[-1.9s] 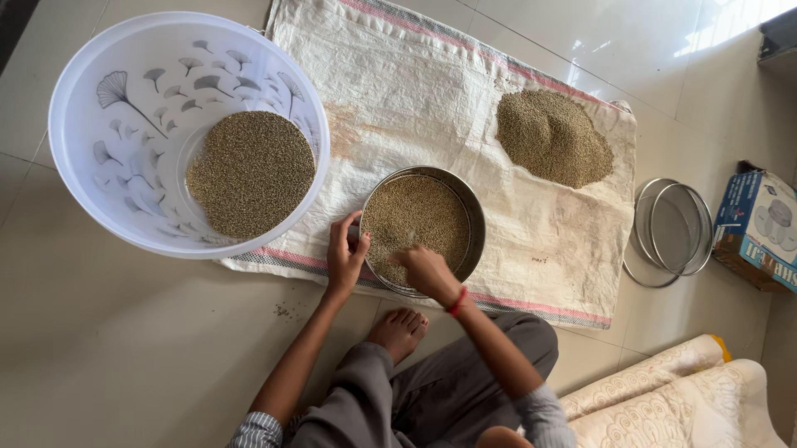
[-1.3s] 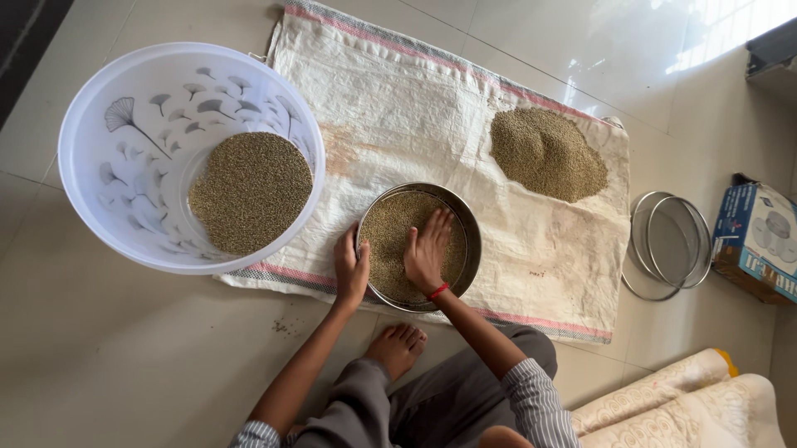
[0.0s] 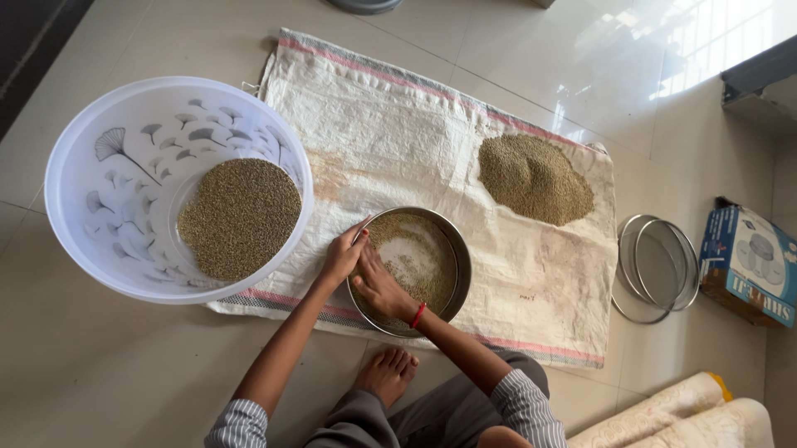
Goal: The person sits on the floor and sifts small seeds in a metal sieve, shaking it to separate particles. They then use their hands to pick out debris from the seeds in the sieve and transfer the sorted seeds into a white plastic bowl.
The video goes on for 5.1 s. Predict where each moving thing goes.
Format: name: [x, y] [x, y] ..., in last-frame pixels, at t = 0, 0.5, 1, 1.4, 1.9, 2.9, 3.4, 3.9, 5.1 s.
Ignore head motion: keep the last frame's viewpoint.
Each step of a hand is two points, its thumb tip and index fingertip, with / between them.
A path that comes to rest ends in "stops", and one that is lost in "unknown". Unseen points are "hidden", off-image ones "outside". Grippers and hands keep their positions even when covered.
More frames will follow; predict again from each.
left hand: [370, 229]/[371, 215] [400, 222]/[400, 212] [356, 281]/[344, 260] [348, 255]/[344, 234] [376, 212]/[386, 198] [348, 259]/[343, 243] [390, 214]/[395, 198] [352, 295]/[340, 271] [355, 229]/[360, 217]
right hand: [358, 280]/[363, 240] [358, 288]/[357, 256] [371, 279]/[356, 253] [366, 287]/[350, 258] [361, 290]/[348, 262] [363, 299]/[347, 268] [356, 303]/[345, 271] [361, 296]/[346, 268] [380, 331]/[361, 299]

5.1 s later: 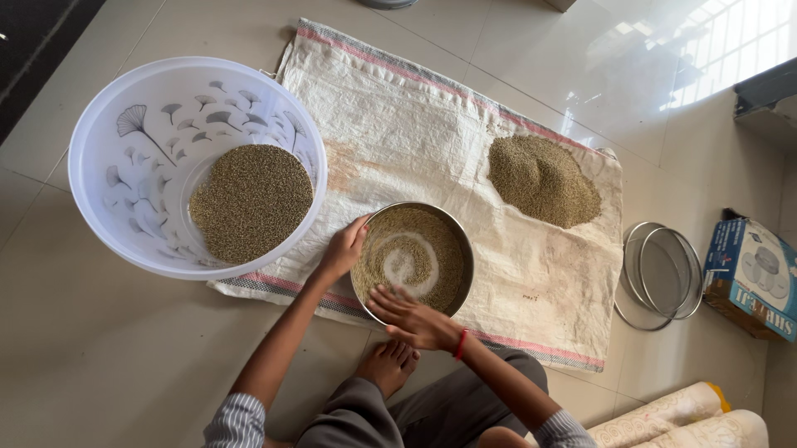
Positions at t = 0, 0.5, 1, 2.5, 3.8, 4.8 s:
left hand: [365, 229]/[370, 217] [323, 233]/[336, 210] [317, 238]/[327, 208] [361, 251]/[356, 222] [356, 259]/[350, 233] [332, 240]/[354, 227]
right hand: [386, 332]/[368, 299] [503, 261]/[502, 240] [506, 264]/[496, 240] [474, 261]/[487, 236] [482, 264]/[487, 244] [482, 270]/[474, 266]

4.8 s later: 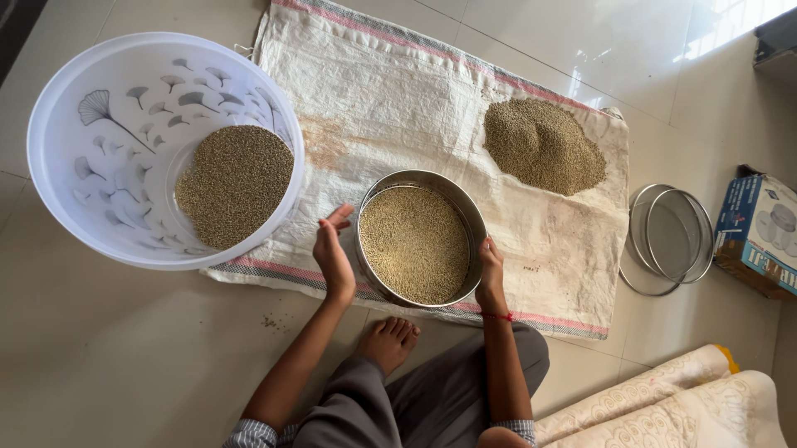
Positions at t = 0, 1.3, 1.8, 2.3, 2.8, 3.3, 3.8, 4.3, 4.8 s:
round metal sieve with tall rim: [421, 238] [422, 236] [410, 250] [420, 228] [401, 245] [421, 231] [426, 223] [415, 230] [419, 231]
left hand: [322, 223]/[345, 208] [303, 227]/[326, 203] [367, 239]/[354, 204] [370, 246]/[347, 216] [312, 224]/[323, 200] [306, 222]/[323, 196] [303, 223]/[321, 196] [301, 222]/[321, 195] [306, 218]/[327, 198]
right hand: [483, 245]/[475, 242] [490, 247]/[474, 244] [479, 241]/[465, 232] [488, 243]/[479, 231] [477, 255]/[461, 254] [491, 250]/[477, 257] [486, 249]/[467, 249] [481, 249]/[461, 253] [482, 252]/[460, 253]

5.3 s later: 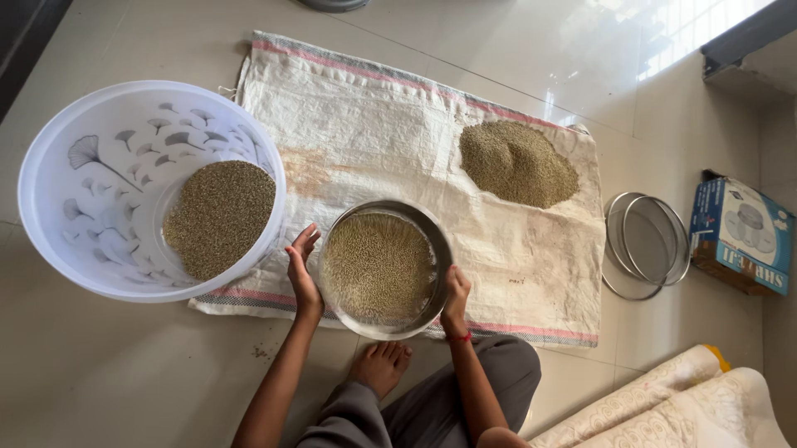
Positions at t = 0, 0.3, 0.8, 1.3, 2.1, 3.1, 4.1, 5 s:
round metal sieve with tall rim: [386, 269] [401, 255] [400, 274] [389, 261] [426, 245] [407, 262] [416, 247] [418, 243]
left hand: [285, 247]/[311, 226] [283, 248]/[310, 226] [290, 245]/[313, 223] [324, 252]/[327, 251] [296, 267]/[306, 247] [280, 263]/[295, 242] [276, 265]/[292, 246] [285, 259]/[296, 243]
right hand: [458, 268]/[441, 276] [465, 268]/[449, 277] [468, 269]/[452, 279] [478, 258]/[461, 235] [487, 263]/[473, 259] [475, 264]/[455, 271] [478, 265]/[464, 282] [480, 257]/[462, 270]

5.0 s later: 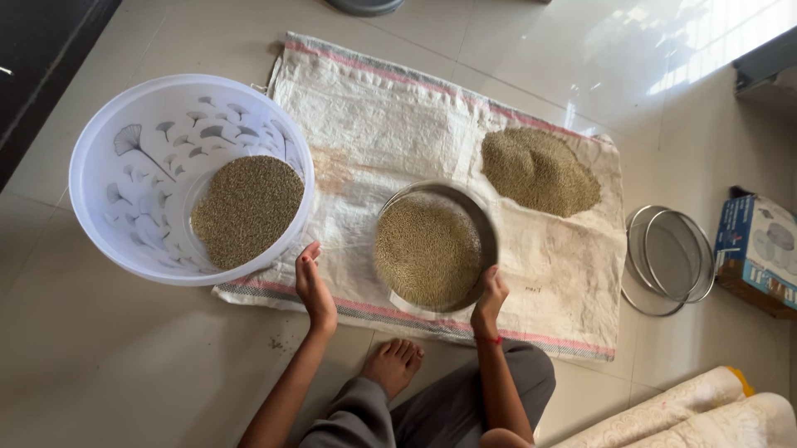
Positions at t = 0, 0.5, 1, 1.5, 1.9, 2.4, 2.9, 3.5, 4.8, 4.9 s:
round metal sieve with tall rim: [435, 248] [439, 247] [417, 275] [412, 267] [428, 244] [422, 252] [407, 282] [424, 242] [414, 261] [443, 242]
left hand: [307, 255]/[317, 241] [302, 256]/[312, 241] [300, 254]/[313, 241] [300, 253]/[313, 240] [298, 255]/[311, 241] [299, 255]/[313, 241] [358, 241]/[351, 249] [363, 260]/[352, 247] [317, 253]/[334, 245] [312, 255]/[330, 246]
right hand: [497, 264]/[478, 276] [502, 261]/[490, 281] [489, 280]/[470, 286] [480, 262]/[467, 280] [490, 257]/[479, 273] [483, 260]/[467, 272] [483, 255]/[471, 250] [488, 257]/[474, 251] [482, 269]/[471, 262] [503, 266]/[482, 273]

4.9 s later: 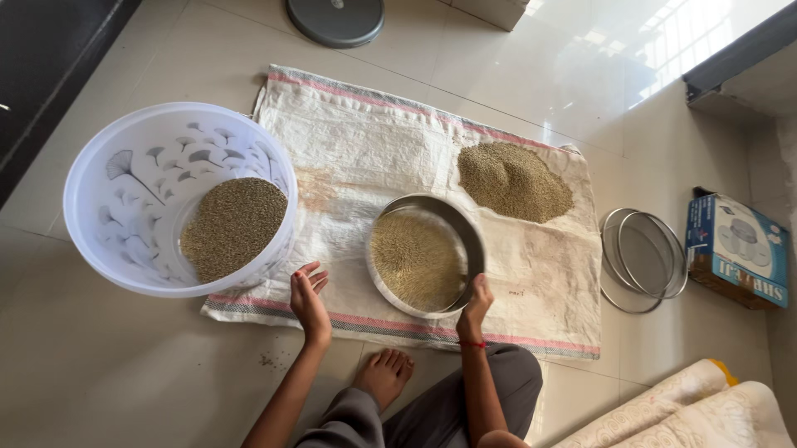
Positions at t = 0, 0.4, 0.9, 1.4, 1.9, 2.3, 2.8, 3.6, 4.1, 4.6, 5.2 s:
round metal sieve with tall rim: [425, 256] [416, 255] [409, 264] [402, 274] [430, 254] [391, 294] [388, 244] [412, 266] [432, 252] [403, 276] [428, 259]
left hand: [297, 274]/[314, 266] [300, 277]/[315, 268] [302, 274]/[313, 266] [311, 271]/[318, 264] [300, 272]/[308, 264] [366, 251]/[353, 238] [329, 244]/[321, 265] [318, 266]/[325, 254] [305, 273]/[314, 263] [301, 265]/[314, 256] [305, 269]/[319, 258]
right hand: [484, 275]/[465, 284] [474, 273]/[455, 273] [472, 280]/[456, 276] [471, 285]/[453, 279] [491, 270]/[470, 273] [458, 275]/[439, 278] [455, 287]/[440, 264] [482, 282]/[467, 272] [482, 280]/[468, 281] [469, 272]/[452, 275] [489, 275]/[467, 277]

